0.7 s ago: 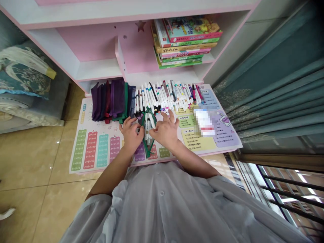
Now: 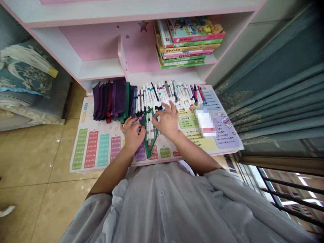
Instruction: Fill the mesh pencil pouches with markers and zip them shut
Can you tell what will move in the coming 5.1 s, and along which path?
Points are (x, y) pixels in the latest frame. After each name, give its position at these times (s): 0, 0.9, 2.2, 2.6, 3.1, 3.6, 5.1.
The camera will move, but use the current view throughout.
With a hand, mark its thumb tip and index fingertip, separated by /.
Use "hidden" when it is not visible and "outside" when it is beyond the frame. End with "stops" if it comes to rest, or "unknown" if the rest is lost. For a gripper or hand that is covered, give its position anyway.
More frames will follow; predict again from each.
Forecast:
black marker pen: (155, 92) (154, 90) (156, 121) (152, 128) stops
white marker: hidden hidden hidden hidden hidden (157, 94) (154, 126)
right hand: (154, 117)/(155, 119) (153, 96)/(159, 93) (159, 131)/(161, 135) (155, 137)/(155, 138) (150, 136)/(151, 136) (157, 102)/(157, 103) (156, 134)/(157, 135)

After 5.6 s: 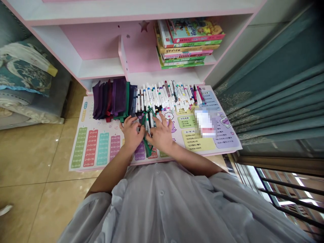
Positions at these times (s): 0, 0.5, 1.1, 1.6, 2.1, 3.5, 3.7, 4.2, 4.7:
green mesh pencil pouch: (149, 133) (150, 132) (147, 136) (150, 138) (150, 135) (157, 135) stops
black marker pen: (150, 126) (150, 126) (149, 133) (153, 137) (153, 136) hidden hidden hidden hidden
left hand: (142, 126)/(141, 129) (141, 126)/(141, 129) (142, 129)/(143, 131) (152, 131)/(153, 133) (132, 130)/(135, 131) (134, 141)/(134, 142) stops
right hand: (148, 132)/(149, 133) (160, 121)/(154, 122) (157, 128)/(158, 133) (161, 138)/(163, 141) (162, 136)/(163, 139) (137, 141)/(138, 144) (139, 140)/(139, 143) (141, 139)/(142, 142) (144, 137)/(144, 141)

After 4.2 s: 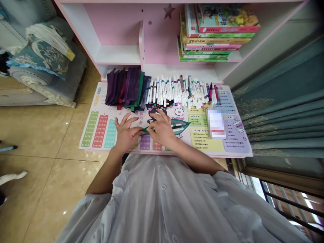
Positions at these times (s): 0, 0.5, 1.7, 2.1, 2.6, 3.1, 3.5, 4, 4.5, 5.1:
right hand: (149, 129)/(149, 132) (152, 127)/(152, 132) (155, 128)/(156, 133) (157, 128)/(158, 132) (160, 127)/(160, 132) (161, 127)/(161, 132) (162, 127)/(162, 132) (165, 127)/(164, 132) (166, 126)/(166, 131) (168, 125)/(169, 130)

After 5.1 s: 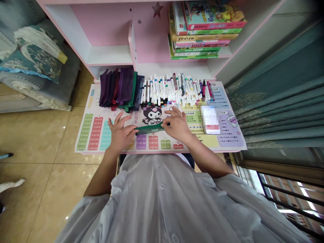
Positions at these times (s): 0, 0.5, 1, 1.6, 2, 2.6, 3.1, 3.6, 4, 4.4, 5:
right hand: (163, 124)/(164, 129) (166, 124)/(167, 128) (168, 123)/(169, 127) (170, 122)/(171, 127) (172, 122)/(173, 126) (174, 122)/(175, 127) (175, 122)/(176, 126) (178, 121)/(179, 124) (178, 121)/(179, 124) (180, 121)/(181, 124) (183, 120)/(184, 124)

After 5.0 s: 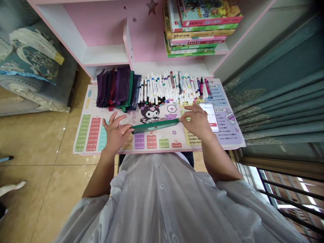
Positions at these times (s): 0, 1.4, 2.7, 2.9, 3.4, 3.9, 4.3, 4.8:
green mesh pencil pouch: (157, 125) (154, 127) (106, 122) (105, 121) (107, 118) (105, 117) stops
left hand: (133, 127)/(131, 128) (133, 132)/(130, 132) (89, 118)/(89, 122) (87, 118)/(88, 121) (91, 116)/(91, 118) (95, 105)/(95, 104) (101, 100)/(101, 97) (84, 91)/(86, 93)
right hand: (180, 119)/(182, 122) (175, 124)/(175, 123) (126, 118)/(131, 119) (124, 115)/(129, 117) (127, 111)/(132, 112) (127, 113)/(133, 115) (134, 118)/(140, 118) (142, 117)/(143, 119)

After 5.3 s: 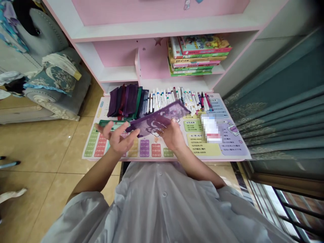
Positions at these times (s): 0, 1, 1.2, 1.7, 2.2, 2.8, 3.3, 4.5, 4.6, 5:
purple mesh pencil pouch: (158, 119) (179, 129) (175, 135) (173, 136) (172, 140) (175, 140) (175, 138) (173, 138) stops
left hand: (133, 130)/(130, 130) (152, 133)/(149, 135) (152, 136)/(150, 137) (152, 138)/(150, 140) (151, 138)/(150, 136) (153, 139)/(153, 141) (153, 140)/(152, 141) (152, 140)/(150, 141) stops
right hand: (169, 117)/(161, 120) (189, 130)/(212, 123) (182, 131)/(186, 123) (155, 136)/(155, 136) (155, 137)/(155, 140) (155, 137)/(155, 140) (156, 138)/(157, 141) (159, 137)/(160, 141) stops

